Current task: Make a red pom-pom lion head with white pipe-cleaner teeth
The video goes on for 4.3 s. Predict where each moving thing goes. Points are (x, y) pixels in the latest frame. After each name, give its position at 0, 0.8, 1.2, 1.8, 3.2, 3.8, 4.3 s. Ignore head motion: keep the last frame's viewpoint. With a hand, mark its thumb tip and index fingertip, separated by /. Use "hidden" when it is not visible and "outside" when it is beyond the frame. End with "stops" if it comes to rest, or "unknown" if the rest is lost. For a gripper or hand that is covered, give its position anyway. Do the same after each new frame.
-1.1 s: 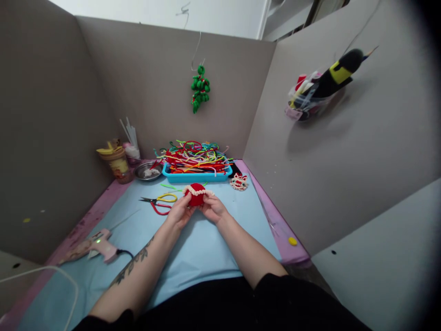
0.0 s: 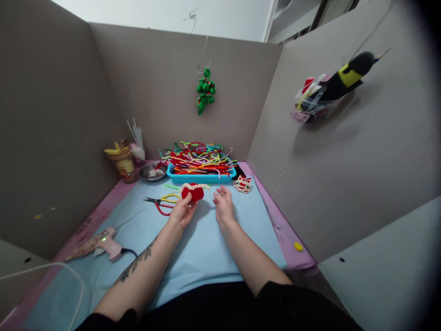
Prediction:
red pom-pom piece with white trim: (192, 193) (187, 194) (189, 192) (194, 192) (197, 200) stops
left hand: (192, 194)/(191, 190) (189, 196)/(186, 191) (190, 195)/(188, 188) (195, 196)/(192, 186) (201, 202)/(203, 203) (204, 206)/(206, 204) (204, 204)/(204, 205)

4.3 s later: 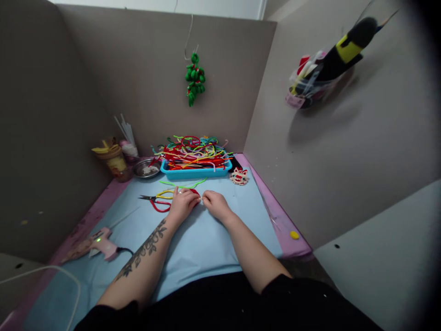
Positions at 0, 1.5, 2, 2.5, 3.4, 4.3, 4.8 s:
red pom-pom piece with white trim: (194, 195) (190, 197) (191, 189) (196, 189) stops
left hand: (199, 199)/(200, 200) (179, 199)/(177, 190) (185, 191)/(176, 188) (196, 195)/(185, 186) (197, 194)/(193, 186) (203, 201)/(198, 189) (195, 194)/(191, 188)
right hand: (204, 199)/(203, 203) (200, 198)/(199, 199) (200, 190)/(201, 192) (205, 191)/(206, 186) (206, 190)/(205, 187) (209, 187)/(208, 184) (209, 192)/(209, 187)

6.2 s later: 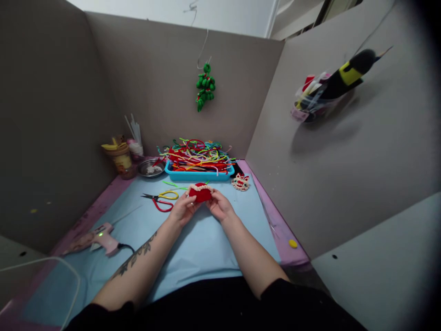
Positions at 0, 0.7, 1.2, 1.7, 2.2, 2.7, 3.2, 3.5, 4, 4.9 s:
left hand: (197, 197)/(196, 189) (203, 200)/(199, 189) (202, 199)/(197, 190) (201, 198)/(200, 191) (203, 200)/(201, 194) (205, 200)/(202, 196) (200, 196)/(201, 192) stops
right hand: (210, 195)/(213, 191) (205, 198)/(208, 194) (203, 197)/(205, 197) (204, 197)/(207, 197) (204, 199)/(207, 198) (205, 200)/(208, 197) (208, 198)/(210, 195) (210, 196)/(211, 193) (208, 195)/(209, 194) (210, 192)/(212, 191)

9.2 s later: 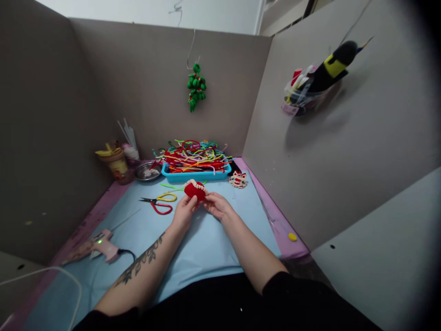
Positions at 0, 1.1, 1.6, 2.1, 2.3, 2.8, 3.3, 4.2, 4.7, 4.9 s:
red and white pipe-cleaner lion face: (238, 180) (238, 180) (238, 180) (238, 180) (238, 180) (238, 180) (238, 180) (238, 180) (239, 180) (232, 171)
left hand: (198, 196)/(198, 195) (198, 196)/(195, 192) (198, 197)/(194, 191) (200, 197)/(196, 191) (200, 197)/(196, 191) (202, 198)/(198, 192) (198, 196)/(194, 191) (196, 197)/(191, 191) (188, 191)/(190, 189) (187, 190)/(190, 190)
right hand: (204, 198)/(208, 196) (202, 195)/(205, 196) (201, 195)/(202, 197) (201, 195)/(203, 198) (201, 195)/(204, 198) (202, 197)/(204, 200) (203, 193)/(204, 194) (238, 172)/(238, 171) (239, 174)/(241, 176) (235, 164)/(235, 165)

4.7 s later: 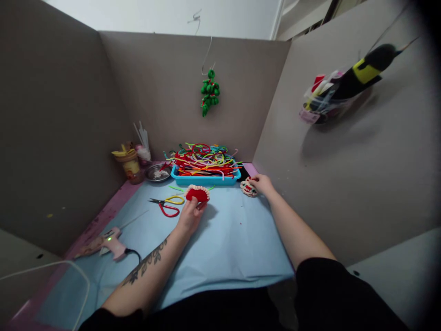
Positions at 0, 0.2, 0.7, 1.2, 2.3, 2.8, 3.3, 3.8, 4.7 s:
red and white pipe-cleaner lion face: (249, 188) (244, 179) (197, 174) (195, 177) (197, 180) (197, 181) (213, 178) (241, 192) (247, 189)
right hand: (250, 182)/(251, 183) (246, 171)/(247, 172) (198, 160)/(196, 162) (195, 163)/(195, 165) (196, 165)/(197, 169) (197, 168)/(196, 170) (214, 166)/(213, 167) (239, 187)/(240, 186) (211, 206)/(213, 196)

